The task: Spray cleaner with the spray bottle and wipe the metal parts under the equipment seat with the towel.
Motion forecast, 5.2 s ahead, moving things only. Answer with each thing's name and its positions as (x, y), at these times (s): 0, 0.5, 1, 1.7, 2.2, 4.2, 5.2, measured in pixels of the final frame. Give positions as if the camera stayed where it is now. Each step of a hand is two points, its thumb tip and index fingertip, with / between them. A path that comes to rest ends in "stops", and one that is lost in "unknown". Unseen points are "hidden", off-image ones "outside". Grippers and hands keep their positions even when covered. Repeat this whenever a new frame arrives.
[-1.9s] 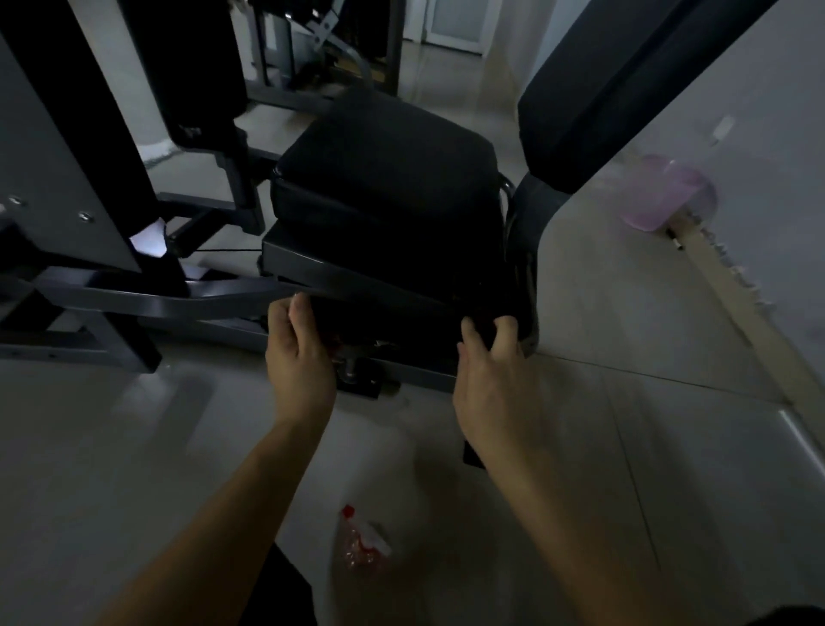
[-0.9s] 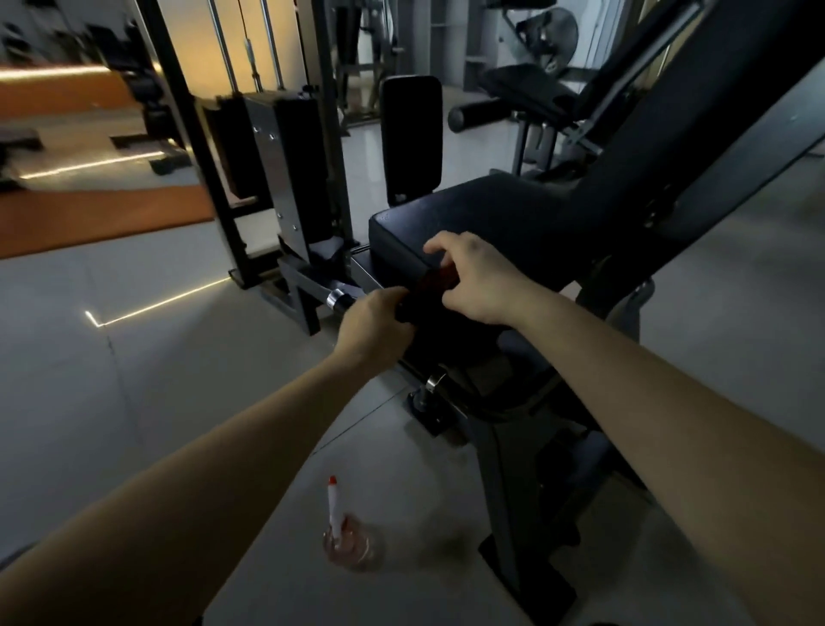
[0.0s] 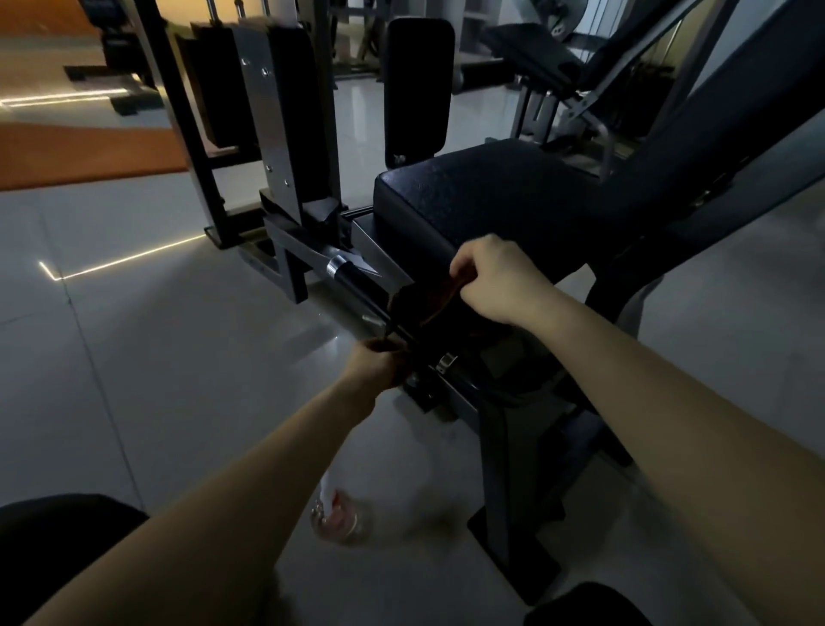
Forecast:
dark reddish-brown towel: (420, 311) (462, 311) (500, 317) (547, 438) (567, 396) (556, 352) (420, 387)
left hand: (404, 359)/(408, 360) (408, 375)/(414, 405) (453, 399)/(440, 431) (611, 584)/(573, 585) (592, 505)/(561, 513) (414, 302)/(415, 317) (417, 301)/(416, 317)
right hand: (472, 285)/(449, 267) (467, 255)/(452, 259) (491, 261)/(478, 253) (538, 357)/(507, 361) (592, 339)/(585, 324) (574, 343)/(571, 373) (445, 334)/(422, 362)

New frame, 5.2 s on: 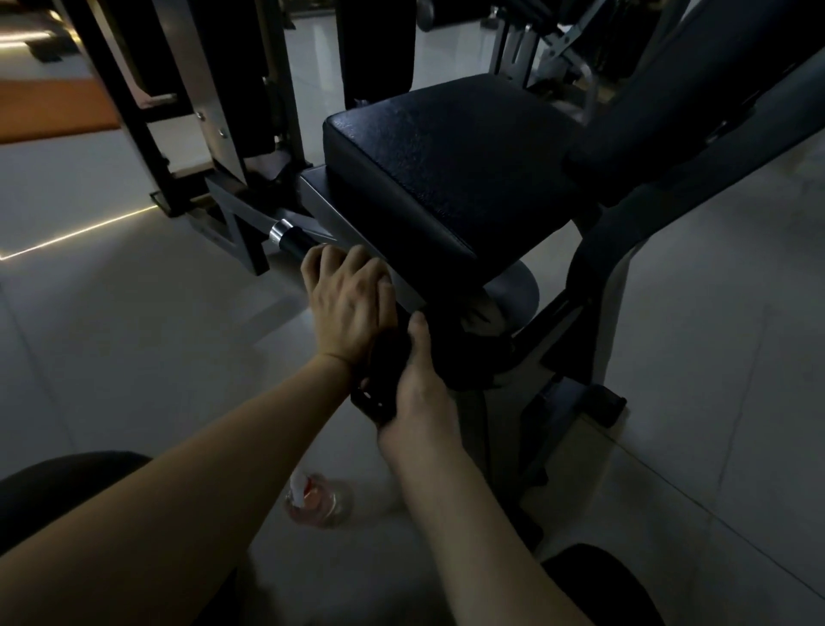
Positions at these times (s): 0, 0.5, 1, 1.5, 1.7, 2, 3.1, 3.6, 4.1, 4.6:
dark reddish-brown towel: (387, 372) (564, 347) (429, 334) (464, 371) (418, 346) (517, 358) (559, 325) (516, 365) (521, 349) (405, 371)
right hand: (411, 311)/(389, 341) (532, 354)/(556, 372) (411, 342)/(435, 295) (445, 378)/(473, 360) (400, 353)/(437, 341) (524, 370)/(519, 337) (588, 296)/(568, 312) (506, 345)/(505, 366) (517, 339)/(512, 363) (417, 334)/(413, 348)

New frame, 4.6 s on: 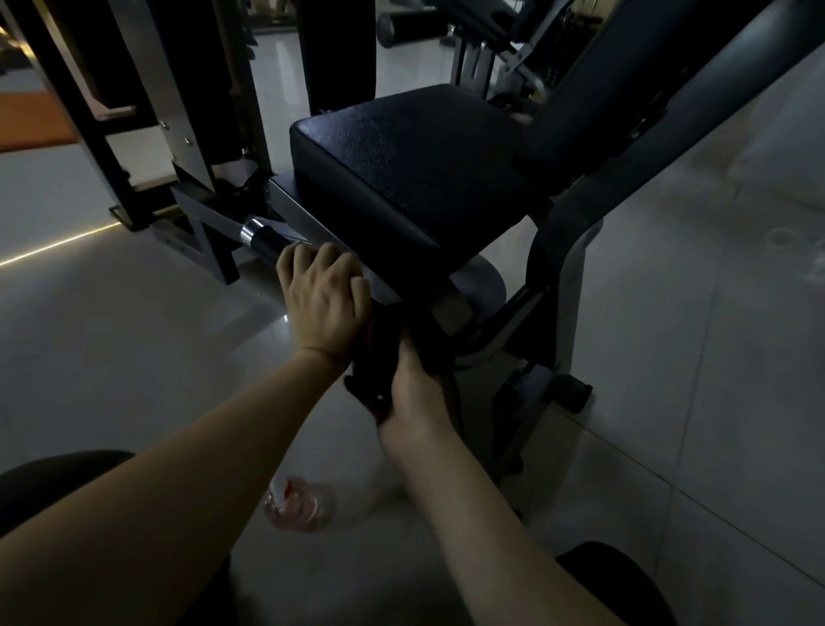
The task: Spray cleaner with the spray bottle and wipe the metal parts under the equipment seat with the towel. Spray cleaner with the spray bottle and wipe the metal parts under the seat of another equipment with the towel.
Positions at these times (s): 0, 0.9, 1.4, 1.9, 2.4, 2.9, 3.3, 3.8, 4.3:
clear pink spray bottle with white and red trigger head: (295, 502) (295, 502) (295, 502) (295, 502) (295, 502) (294, 499) (306, 470) (289, 384) hidden
dark reddish-brown towel: (379, 359) (465, 333) (341, 328) (394, 364) (334, 334) (336, 342) (337, 334) (368, 330) hidden
left hand: (350, 269)/(352, 284) (320, 275)/(342, 264) (323, 344)/(333, 346) (375, 363)/(385, 371) (295, 427)/(270, 429) (287, 472)/(282, 472) (311, 433)/(314, 423) (292, 341)/(286, 381) unknown
right hand: (388, 320)/(386, 338) (440, 344)/(460, 353) (363, 339)/(355, 277) (396, 381)/(419, 317) (314, 304)/(329, 265) (324, 304)/(344, 274) (341, 309)/(349, 285) (379, 342)/(385, 293) unknown

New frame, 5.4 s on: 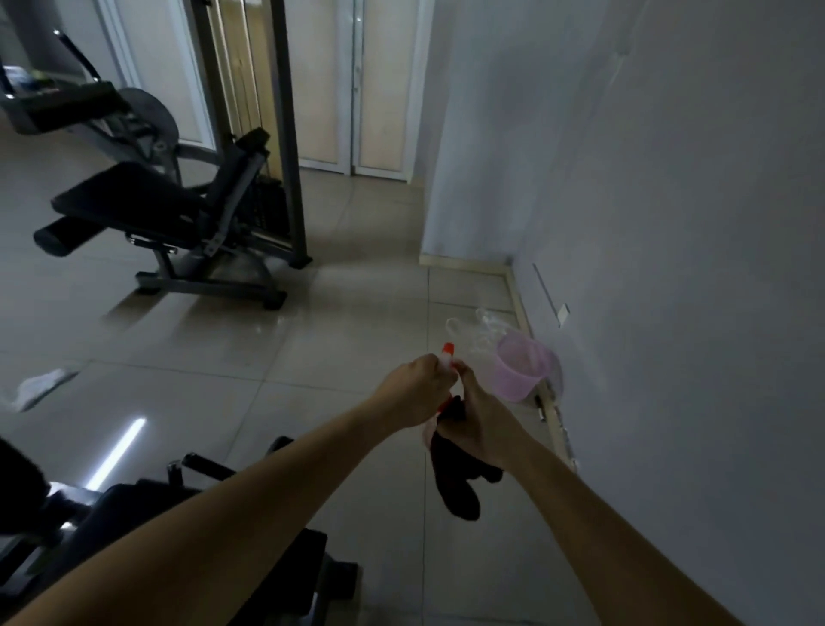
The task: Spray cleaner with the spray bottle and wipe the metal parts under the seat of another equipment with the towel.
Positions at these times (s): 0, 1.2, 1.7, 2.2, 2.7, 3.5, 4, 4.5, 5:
clear pink spray bottle with white and red trigger head: (440, 403) (310, 275) (286, 348) (255, 392) (274, 408) (326, 422) (330, 452) (312, 438) (275, 410)
dark reddish-brown towel: (459, 469) (320, 312) (245, 422) (166, 508) (169, 508) (258, 483) (327, 521) (328, 516) (297, 483)
left hand: (450, 368)/(441, 380) (322, 315)/(322, 310) (250, 416)/(242, 424) (163, 499)/(155, 524) (166, 499)/(159, 528) (253, 473)/(261, 476) (307, 542)/(324, 525) (315, 536)/(321, 520) (278, 486)/(292, 486)
right hand: (437, 420)/(448, 367) (293, 286)/(291, 277) (266, 365)/(262, 369) (231, 417)/(237, 415) (260, 433)/(262, 428) (311, 451)/(314, 445) (318, 486)/(318, 478) (301, 475)/(300, 479) (265, 439)/(260, 445)

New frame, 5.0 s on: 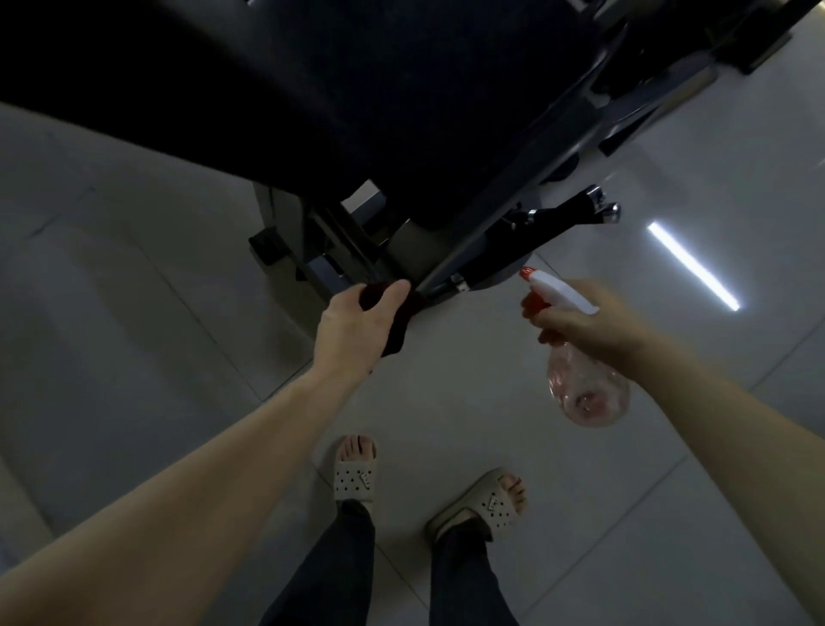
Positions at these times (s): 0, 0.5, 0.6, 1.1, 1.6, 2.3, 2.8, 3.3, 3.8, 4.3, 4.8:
clear pink spray bottle with white and red trigger head: (579, 359) (716, 289) (738, 274) (771, 186) (698, 137) (722, 139) outside (560, 15) outside stops
dark reddish-brown towel: (391, 315) (468, 288) (474, 279) (528, 246) (522, 245) (576, 276) (566, 222) (569, 211) (576, 212) (663, 266) (623, 226)
left hand: (406, 277)/(399, 307) (491, 281)/(466, 282) (498, 275)/(477, 278) (553, 244)/(525, 221) (549, 237)/(511, 229) (544, 239)/(549, 255) (562, 209)/(534, 212) (573, 214)/(547, 184) (548, 196)/(560, 191) (646, 248)/(659, 247) (600, 249)/(608, 256)
right hand: (535, 319)/(531, 306) (648, 263)/(636, 259) (672, 249)/(648, 245) (712, 181)/(678, 178) (640, 154)/(614, 155) (663, 152)/(656, 152) outside (544, 24)/outside outside (680, 229)/(646, 237) (656, 169)/(660, 162)

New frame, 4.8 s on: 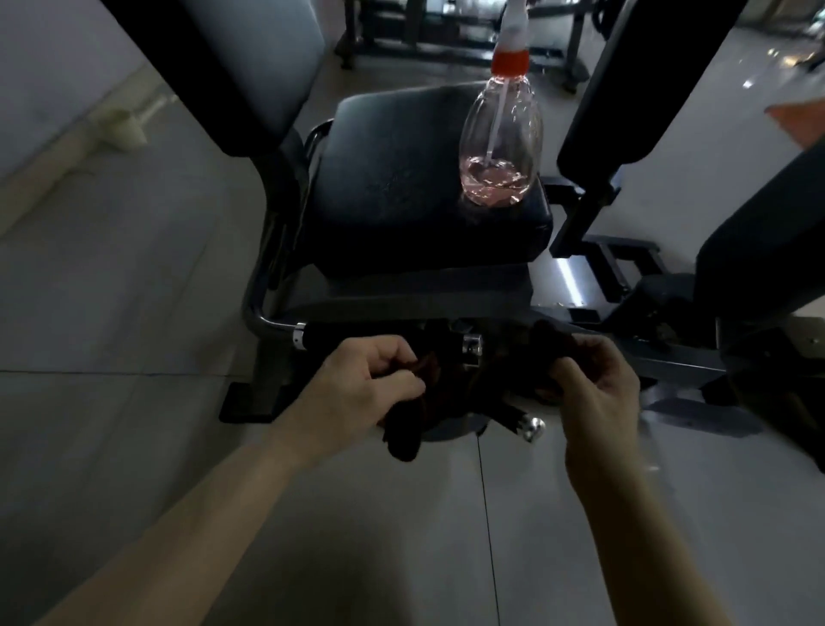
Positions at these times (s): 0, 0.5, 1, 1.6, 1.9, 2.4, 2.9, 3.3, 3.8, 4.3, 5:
dark reddish-brown towel: (470, 382) (470, 357) (435, 352) (438, 353) (432, 354) (434, 354) (432, 353) (432, 347) (446, 367) (433, 334) (447, 358)
left hand: (423, 379)/(421, 387) (434, 397)/(409, 327) (417, 365)/(410, 330) (427, 361)/(413, 329) (413, 359)/(412, 328) (428, 362)/(414, 329) (421, 360)/(417, 330) (422, 362)/(411, 329) (412, 357)/(411, 330) (424, 360)/(410, 326) (418, 359)/(410, 329)
right hand: (550, 361)/(550, 349) (538, 331)/(537, 312) (458, 328)/(455, 332) (452, 363)/(474, 319) (478, 304)/(467, 329) (454, 355)/(454, 321) (466, 299)/(465, 334) (460, 339)/(457, 314) (480, 303)/(465, 331) (443, 348)/(453, 299) (480, 322)/(457, 319)

